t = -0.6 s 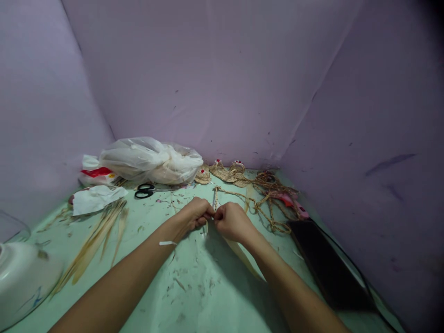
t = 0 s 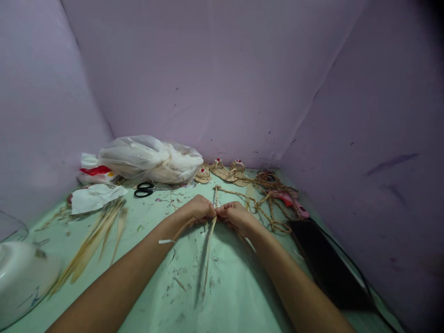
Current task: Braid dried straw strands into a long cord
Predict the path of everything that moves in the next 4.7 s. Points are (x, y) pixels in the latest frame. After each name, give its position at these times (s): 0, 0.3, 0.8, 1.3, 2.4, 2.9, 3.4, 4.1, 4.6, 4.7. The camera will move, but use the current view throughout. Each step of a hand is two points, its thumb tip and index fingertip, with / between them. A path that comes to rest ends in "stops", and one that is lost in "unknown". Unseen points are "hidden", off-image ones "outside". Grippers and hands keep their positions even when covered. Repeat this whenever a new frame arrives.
dried straw strand: (119, 237) (119, 237) (119, 237) (109, 242) (194, 221) (191, 226) (190, 234) (213, 245) (232, 238) (233, 237)
left hand: (214, 216)/(213, 216) (212, 218)/(210, 219) (133, 194)/(129, 194) (127, 218)/(121, 214) (204, 211)/(208, 212) (207, 219)/(208, 221) (208, 218)/(205, 222) (211, 217)/(213, 219) (214, 216)/(214, 213) (214, 216)/(216, 213)

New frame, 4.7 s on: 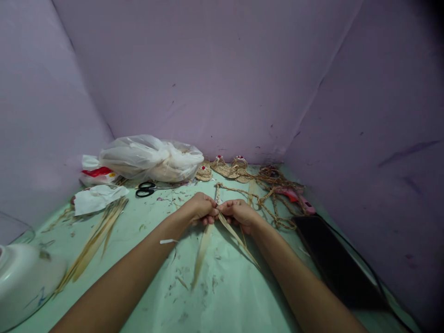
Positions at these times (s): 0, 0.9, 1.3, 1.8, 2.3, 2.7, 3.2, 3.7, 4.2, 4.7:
dried straw strand: (234, 236) (237, 227) hidden hidden hidden hidden hidden hidden hidden hidden
right hand: (219, 211)/(219, 214) (221, 215)/(221, 214) (222, 215)/(221, 215) (224, 214)/(223, 215) (219, 217)/(223, 219) (227, 219)/(226, 223) (230, 209)/(230, 213) (227, 211)/(228, 215) (224, 223)/(223, 223) (224, 223)/(226, 226)

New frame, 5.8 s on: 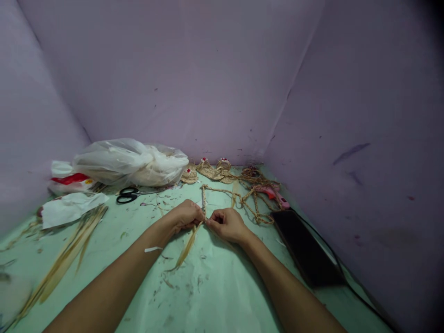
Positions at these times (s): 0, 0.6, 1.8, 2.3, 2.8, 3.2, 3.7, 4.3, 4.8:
left hand: (204, 220)/(200, 220) (204, 220)/(202, 221) (204, 217)/(202, 219) (200, 221)/(200, 224) (216, 237)/(219, 232) (201, 208)/(201, 213) (204, 219)/(202, 223) (203, 222)/(199, 222) (203, 220)/(199, 221)
right hand: (208, 222)/(211, 227) (209, 224)/(212, 229) (207, 214)/(206, 216) (205, 218)/(209, 220) (208, 217)/(207, 216) (208, 215)/(210, 217) (203, 217)/(206, 221) (202, 230)/(202, 229) (212, 207)/(209, 214)

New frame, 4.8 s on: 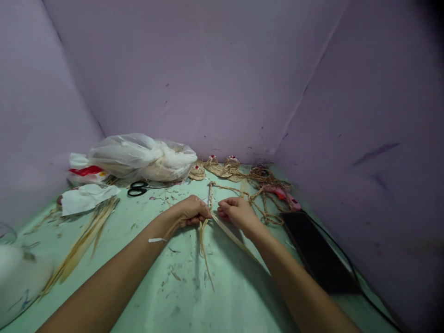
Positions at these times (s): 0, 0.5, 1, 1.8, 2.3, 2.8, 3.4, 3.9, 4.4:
braided straw cord with loose ends: (210, 208) (208, 209) (209, 199) (211, 207) (211, 206) (211, 210) (210, 209) (209, 210) (210, 193)
left hand: (211, 216)/(207, 217) (205, 218)/(201, 221) (218, 226)/(216, 226) (210, 222)/(210, 221) (212, 219)/(207, 220) (211, 221)/(206, 221) (208, 220)/(207, 222) (206, 221)/(205, 225) (217, 219)/(217, 221)
right hand: (219, 203)/(217, 211) (211, 217)/(214, 221) (215, 217)/(214, 217) (219, 219)/(216, 220) (215, 220)/(213, 223) (221, 206)/(220, 212) (213, 217)/(215, 221) (212, 219)/(214, 222) (218, 220)/(217, 219)

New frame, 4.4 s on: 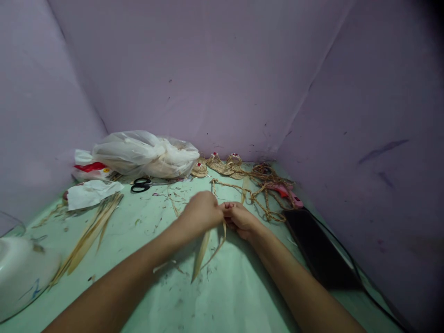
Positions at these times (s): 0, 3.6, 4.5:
braided straw cord with loose ends: (213, 190) (212, 213) (211, 212)
left hand: (220, 216)/(219, 217) (213, 223)/(210, 221) (211, 224)/(208, 224)
right hand: (220, 216)/(219, 215) (218, 228)/(216, 230) (214, 223)/(215, 227)

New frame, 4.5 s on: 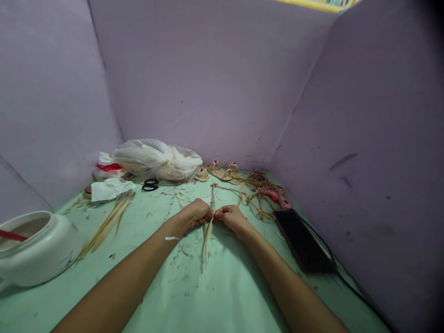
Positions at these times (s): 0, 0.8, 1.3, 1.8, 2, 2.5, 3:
right hand: (215, 216)/(216, 219) (220, 215)/(218, 213) (220, 215)/(220, 215) (218, 216)/(216, 217) (219, 217)/(219, 220) (220, 218)/(219, 223) (219, 222)/(224, 228)

